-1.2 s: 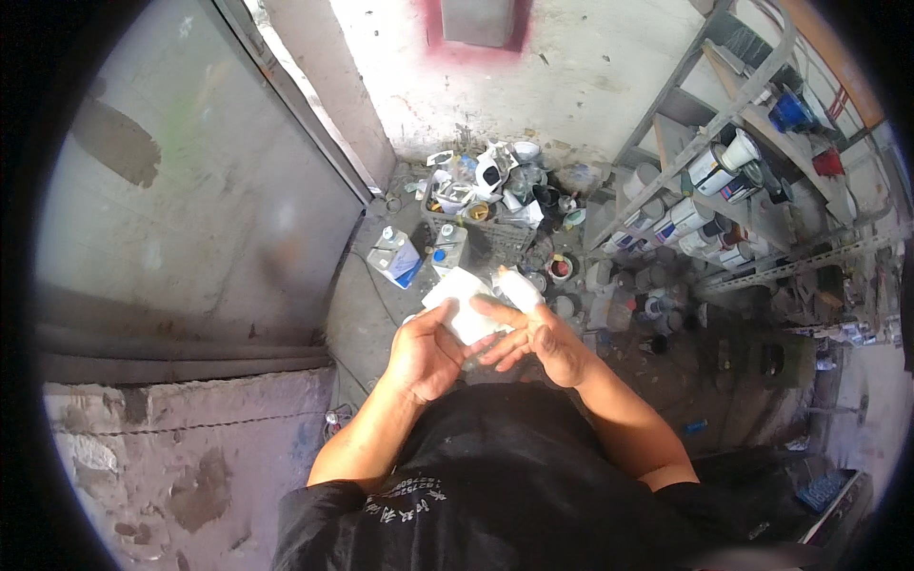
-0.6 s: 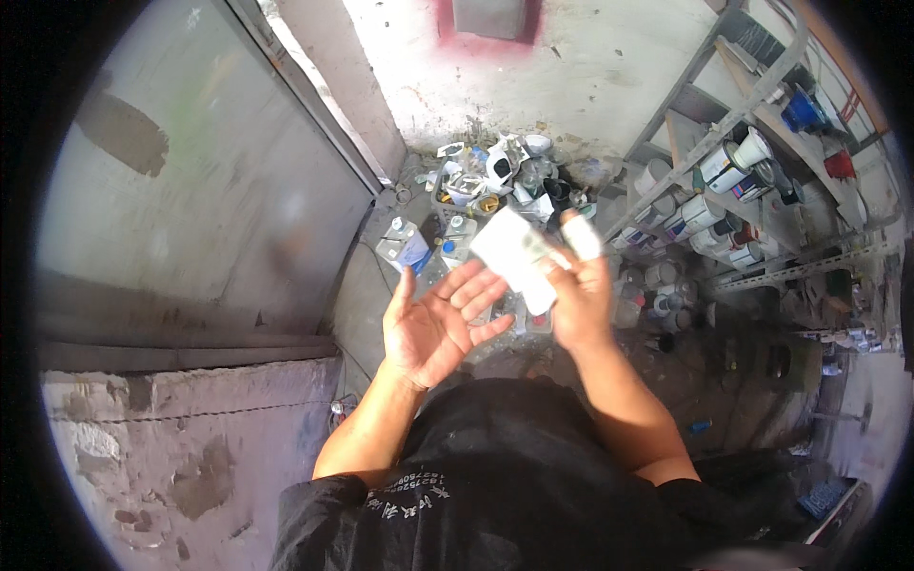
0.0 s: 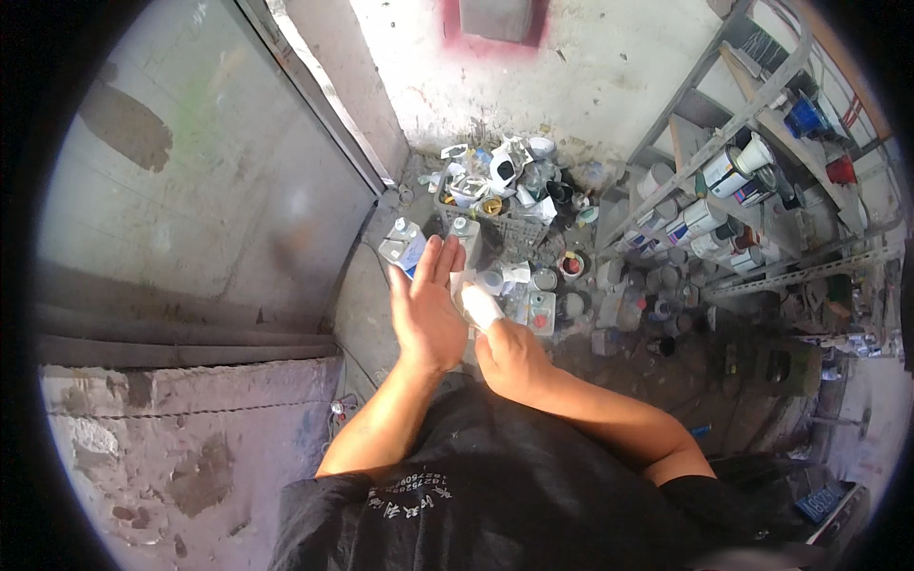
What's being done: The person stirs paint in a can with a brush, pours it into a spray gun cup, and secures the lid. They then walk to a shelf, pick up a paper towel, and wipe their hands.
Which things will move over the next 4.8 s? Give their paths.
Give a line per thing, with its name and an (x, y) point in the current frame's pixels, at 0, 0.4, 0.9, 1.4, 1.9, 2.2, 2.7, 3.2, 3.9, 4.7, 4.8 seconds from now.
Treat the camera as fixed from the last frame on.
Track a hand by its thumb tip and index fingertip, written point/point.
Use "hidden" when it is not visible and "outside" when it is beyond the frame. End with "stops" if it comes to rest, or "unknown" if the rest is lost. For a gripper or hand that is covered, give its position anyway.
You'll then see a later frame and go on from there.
white paper towel: (460, 297) (497, 210) (510, 266) (504, 257) (474, 281) (563, 199) (505, 251) (473, 266) (526, 249) (511, 284) (526, 257)
left hand: (384, 264)/(440, 238) (374, 256)/(468, 236) (366, 265)/(451, 235) (358, 248)/(438, 221) (370, 249)/(441, 217) (398, 269)/(441, 214) (396, 271)/(453, 229) (392, 278)/(497, 271) (388, 270)/(490, 258) (470, 283)/(452, 227) (378, 284)/(469, 239)
right hand: (484, 336)/(471, 294) (528, 267)/(512, 232) (528, 286)/(509, 251) (525, 265)/(516, 234) (488, 305)/(468, 282) (585, 206)/(589, 170) (510, 266)/(495, 241) (484, 278)/(470, 263) (550, 245)/(554, 205) (541, 255)/(536, 211) (556, 247)/(565, 197)

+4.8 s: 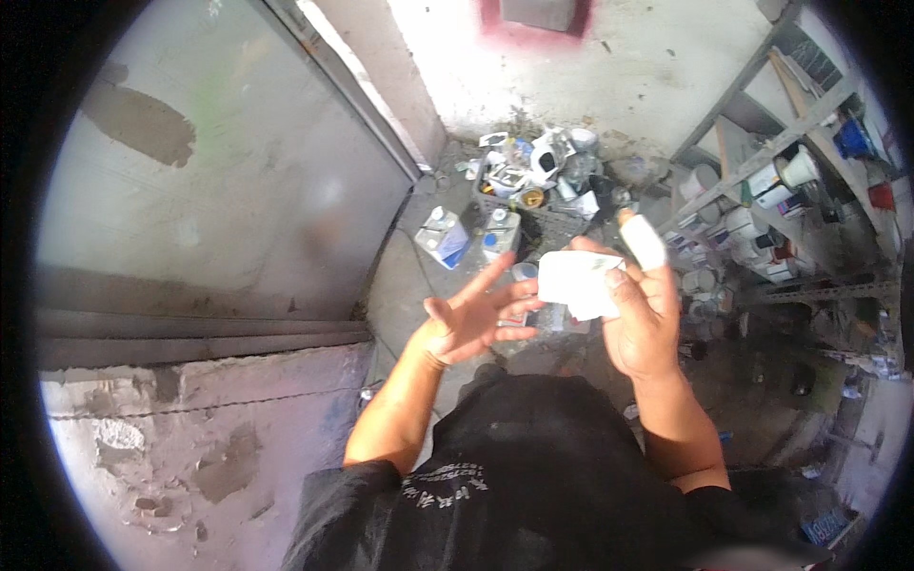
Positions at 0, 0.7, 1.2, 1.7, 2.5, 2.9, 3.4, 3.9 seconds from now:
white paper towel: (580, 281) (492, 297) (481, 261) (447, 267) (445, 290) (447, 300) (485, 287) (543, 179)
left hand: (423, 302)/(517, 251) (490, 290)/(454, 239) (351, 291)/(445, 232) (451, 278)/(443, 228) (444, 280)/(451, 261) (442, 288)/(447, 285) (331, 259)/(417, 230) (382, 270)/(394, 272)
right hand: (612, 275)/(623, 217) (500, 284)/(502, 247) (497, 247)/(505, 214) (471, 255)/(475, 231) (464, 287)/(465, 247) (465, 294)/(464, 250) (505, 290)/(505, 251) (563, 181)/(587, 176)

